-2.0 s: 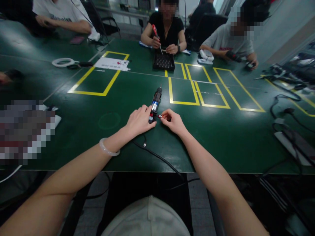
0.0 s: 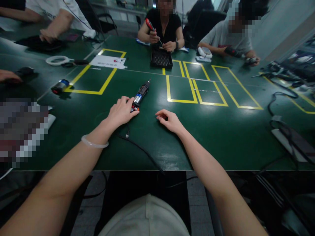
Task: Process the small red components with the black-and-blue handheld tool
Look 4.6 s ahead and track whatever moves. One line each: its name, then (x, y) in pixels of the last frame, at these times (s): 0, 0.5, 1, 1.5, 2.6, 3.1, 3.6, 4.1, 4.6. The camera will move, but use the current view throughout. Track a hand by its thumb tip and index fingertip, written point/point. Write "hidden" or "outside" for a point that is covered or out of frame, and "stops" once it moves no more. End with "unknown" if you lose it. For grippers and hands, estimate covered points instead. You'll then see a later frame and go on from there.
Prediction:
black-and-blue corded handheld tool: (139, 97) (98, 83) (97, 82) (96, 82) (95, 83) (95, 83) (95, 83) (93, 82) (113, 90)
small red component: (136, 109) hidden hidden hidden (151, 120) stops
left hand: (139, 111)/(134, 100) (101, 93)/(92, 90) (104, 92)/(94, 87) (100, 91)/(95, 89) (152, 124)/(156, 113) (152, 119)/(151, 117) (145, 109)/(143, 110) (102, 98)/(91, 93) unknown
right hand: (159, 118)/(156, 116) (158, 119)/(155, 117) (158, 118)/(156, 116) (159, 117)/(156, 116) (154, 122)/(152, 119) stops

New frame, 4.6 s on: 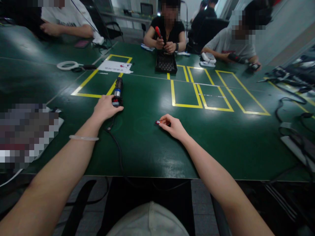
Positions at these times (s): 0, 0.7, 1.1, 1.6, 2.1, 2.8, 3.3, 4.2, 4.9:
black-and-blue corded handheld tool: (121, 94) (158, 109) (159, 110) (160, 109) (157, 108) (107, 87) (103, 86) stops

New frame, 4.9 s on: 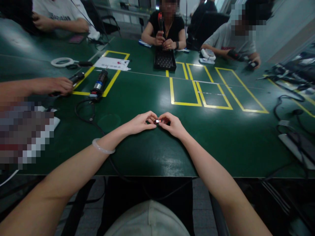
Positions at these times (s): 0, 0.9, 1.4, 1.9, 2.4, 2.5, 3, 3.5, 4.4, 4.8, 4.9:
left hand: (156, 127)/(157, 120) (156, 126)/(155, 120) (156, 122)/(156, 121) (156, 119)/(155, 123) (158, 123)/(153, 126) (158, 123)/(153, 126) (158, 123)/(153, 127) (157, 123)/(153, 127) (157, 121)/(154, 125) (131, 99)/(129, 95) (113, 95)/(102, 85)

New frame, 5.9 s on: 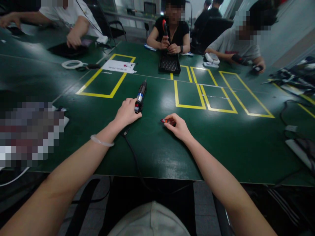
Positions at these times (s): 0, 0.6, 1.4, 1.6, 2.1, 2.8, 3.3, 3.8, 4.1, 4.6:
black-and-blue corded handheld tool: (140, 97) (167, 109) (167, 109) (167, 109) (165, 107) (119, 88) (114, 87) (113, 87) (115, 88) (115, 88)
small red component: (163, 121) (165, 121) (162, 121) (162, 120) (158, 118) hidden hidden hidden (124, 96) (161, 126)
left hand: (140, 113)/(138, 100) (160, 127)/(162, 113) (161, 127)/(162, 113) (164, 124)/(161, 112) (160, 119)/(157, 108) (118, 99)/(109, 93) (114, 101)/(108, 95) (112, 97)/(107, 95) (123, 94)/(124, 93) (162, 125)/(166, 116)
right hand: (165, 124)/(165, 121) (166, 125)/(167, 123) (166, 124)/(164, 123) (167, 123)/(164, 123) (167, 123)/(163, 120) (167, 123)/(164, 124) (167, 124)/(163, 124) (167, 124)/(163, 124) (167, 124)/(163, 124) (161, 130)/(160, 127)

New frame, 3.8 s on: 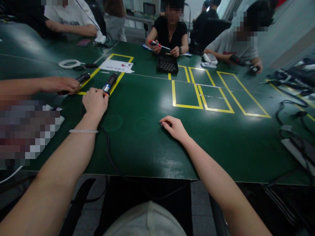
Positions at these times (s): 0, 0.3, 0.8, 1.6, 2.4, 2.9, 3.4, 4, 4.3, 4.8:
black-and-blue corded handheld tool: (108, 86) (108, 87) (108, 87) (108, 87) (108, 87) (107, 87) (118, 91) (157, 108) (159, 109) (160, 110)
small red component: hidden (120, 95) (157, 126) (159, 122) (157, 122) (156, 123) (157, 123) stops
left hand: (109, 97)/(103, 95) (119, 94)/(120, 93) (157, 125)/(162, 116) (157, 123)/(157, 122) (157, 124)/(157, 120) (111, 101)/(97, 93) (124, 106)/(116, 96) (155, 127)/(156, 112) (156, 128)/(157, 113) (159, 125)/(158, 114)
right hand: (163, 123)/(160, 124) (163, 123)/(160, 124) (157, 129)/(156, 126) (159, 126)/(159, 120) (159, 126)/(159, 123) (159, 126)/(158, 123) (159, 126)/(158, 123) (161, 124)/(162, 122) stops

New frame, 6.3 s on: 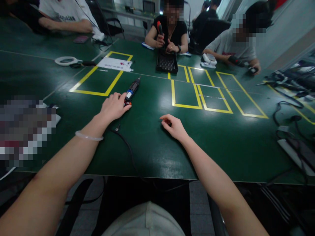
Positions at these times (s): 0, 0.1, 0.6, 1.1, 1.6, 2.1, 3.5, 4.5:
black-and-blue corded handheld tool: (130, 92) (121, 90) (107, 85) (107, 85) (107, 85) (107, 85) (107, 85) (150, 103)
small red component: (128, 103) (120, 100) (119, 98) (118, 95) (155, 125) (157, 123) (156, 123) (158, 120)
left hand: (131, 105)/(126, 94) (123, 102)/(117, 92) (110, 99)/(104, 93) (118, 93)/(119, 93) (155, 126)/(161, 115) (156, 126)/(156, 124) (111, 97)/(99, 85) (146, 119)/(144, 106)
right hand: (163, 123)/(160, 121) (163, 123)/(160, 121) (162, 123)/(160, 123) (161, 124)/(159, 124) (157, 128)/(155, 125) (158, 124)/(159, 125) (158, 127)/(159, 125) (159, 123)/(161, 122)

